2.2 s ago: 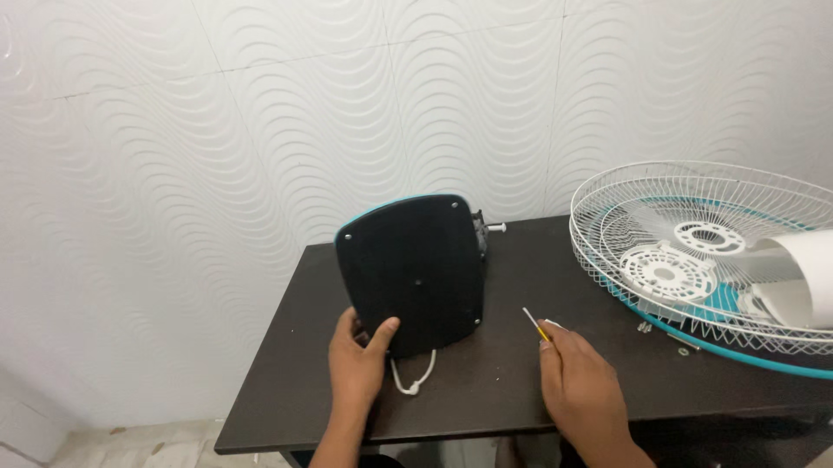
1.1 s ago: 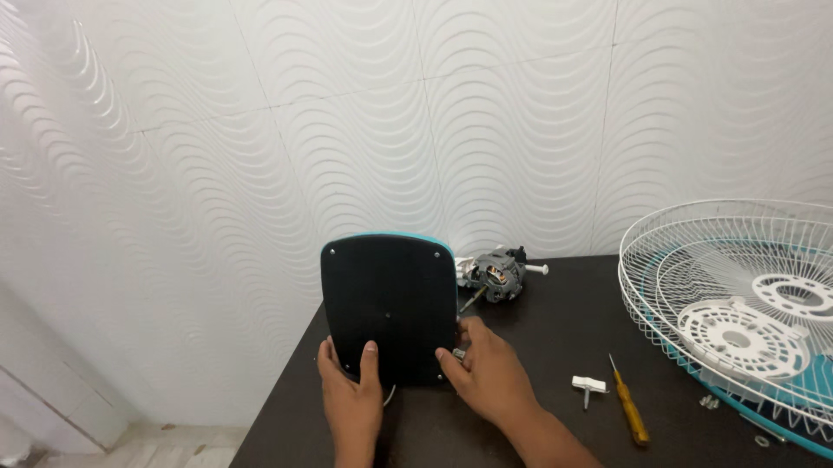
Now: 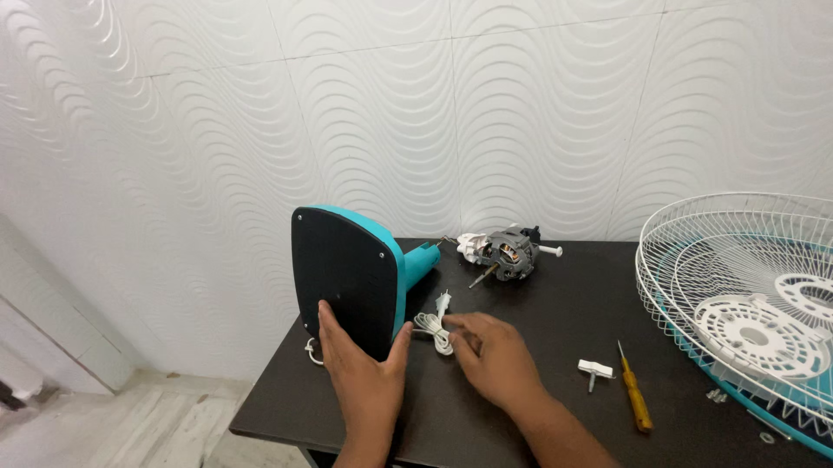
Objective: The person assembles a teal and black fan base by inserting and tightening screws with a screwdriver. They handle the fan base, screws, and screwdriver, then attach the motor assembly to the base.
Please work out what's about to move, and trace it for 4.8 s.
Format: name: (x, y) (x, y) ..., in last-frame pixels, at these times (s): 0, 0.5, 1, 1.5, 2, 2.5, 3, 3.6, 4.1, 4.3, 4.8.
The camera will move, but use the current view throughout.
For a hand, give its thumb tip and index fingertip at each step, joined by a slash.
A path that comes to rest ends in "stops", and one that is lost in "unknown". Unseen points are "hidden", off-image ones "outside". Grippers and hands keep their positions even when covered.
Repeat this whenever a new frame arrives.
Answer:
teal and black fan base: (354, 279) (348, 277) (317, 291) (303, 293) (324, 290) (350, 301) (383, 303) stops
bundled white power cord with plug: (435, 328) (435, 330) (437, 327) (419, 263) stops
white plastic neck bracket: (471, 247) (471, 247) (471, 247) (471, 247) (471, 247) (471, 247) (471, 247) (488, 272) (490, 285) (493, 285) (495, 274)
long metal bolt: (781, 425) (781, 425) (781, 425) (781, 425) (781, 425) (781, 425) (781, 425) (781, 425) (781, 425) (781, 425) (805, 438)
left hand: (410, 328)/(319, 304) (379, 333)/(304, 317) (333, 319)/(299, 314) (313, 323)/(311, 326) (332, 320)/(317, 324) (348, 332)/(313, 329) (422, 381)/(392, 371) (492, 281)/(469, 272) (489, 292)/(472, 269) (486, 291)/(465, 277) (490, 283)/(479, 269)
right hand: (451, 342)/(442, 318) (445, 366)/(436, 333) (446, 356)/(445, 337) (432, 394)/(419, 324) (438, 360)/(438, 352) (450, 337)/(466, 354) (470, 328)/(471, 346) (504, 325)/(495, 331) (820, 463)/(830, 457) (824, 467)/(828, 438) (826, 466)/outside

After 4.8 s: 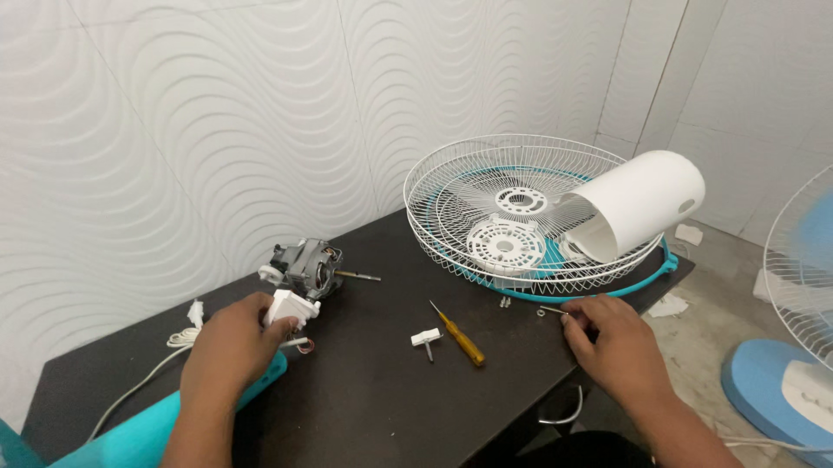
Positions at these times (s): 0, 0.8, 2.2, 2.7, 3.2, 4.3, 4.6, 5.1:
teal and black fan base: (130, 439) (130, 439) (130, 439) (130, 439) outside outside outside outside
white plastic neck bracket: (292, 309) (299, 310) (265, 337) (264, 343) (272, 320) (276, 311) (272, 318) (266, 323)
long metal bolt: (553, 309) (566, 322) (313, 283) (265, 312) hidden hidden hidden (291, 297)
left hand: (291, 321)/(272, 311) (305, 326)/(294, 307) (267, 357)/(261, 348) (275, 373)/(256, 353) (229, 410)/(216, 377) (255, 398)/(265, 346) (274, 366)/(265, 337) (273, 333)/(263, 336)
right hand: (569, 321)/(571, 311) (575, 330)/(583, 318) (314, 285)/(310, 269) (272, 355)/(262, 321) (282, 325)/(278, 304) (285, 310)/(275, 290) (282, 314)/(269, 292) (284, 306)/(273, 293)

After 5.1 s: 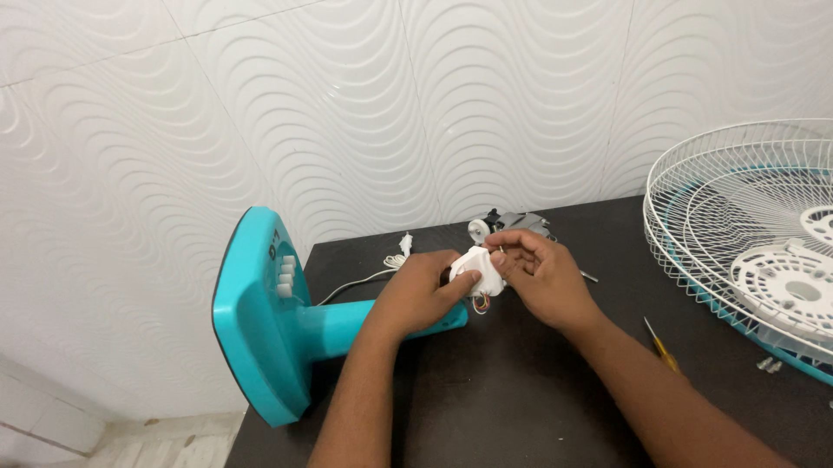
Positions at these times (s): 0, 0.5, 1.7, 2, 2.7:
white plastic neck bracket: (478, 270) (475, 268) (466, 257) (469, 256) (473, 264)
left hand: (480, 281)/(468, 279) (472, 271)/(459, 277) (451, 246)/(448, 261) (442, 244)/(452, 257) (468, 257)/(448, 261)
right hand: (493, 258)/(485, 242) (500, 266)/(487, 246) (500, 270)/(493, 261) (507, 264)/(505, 254) (526, 259)/(516, 249)

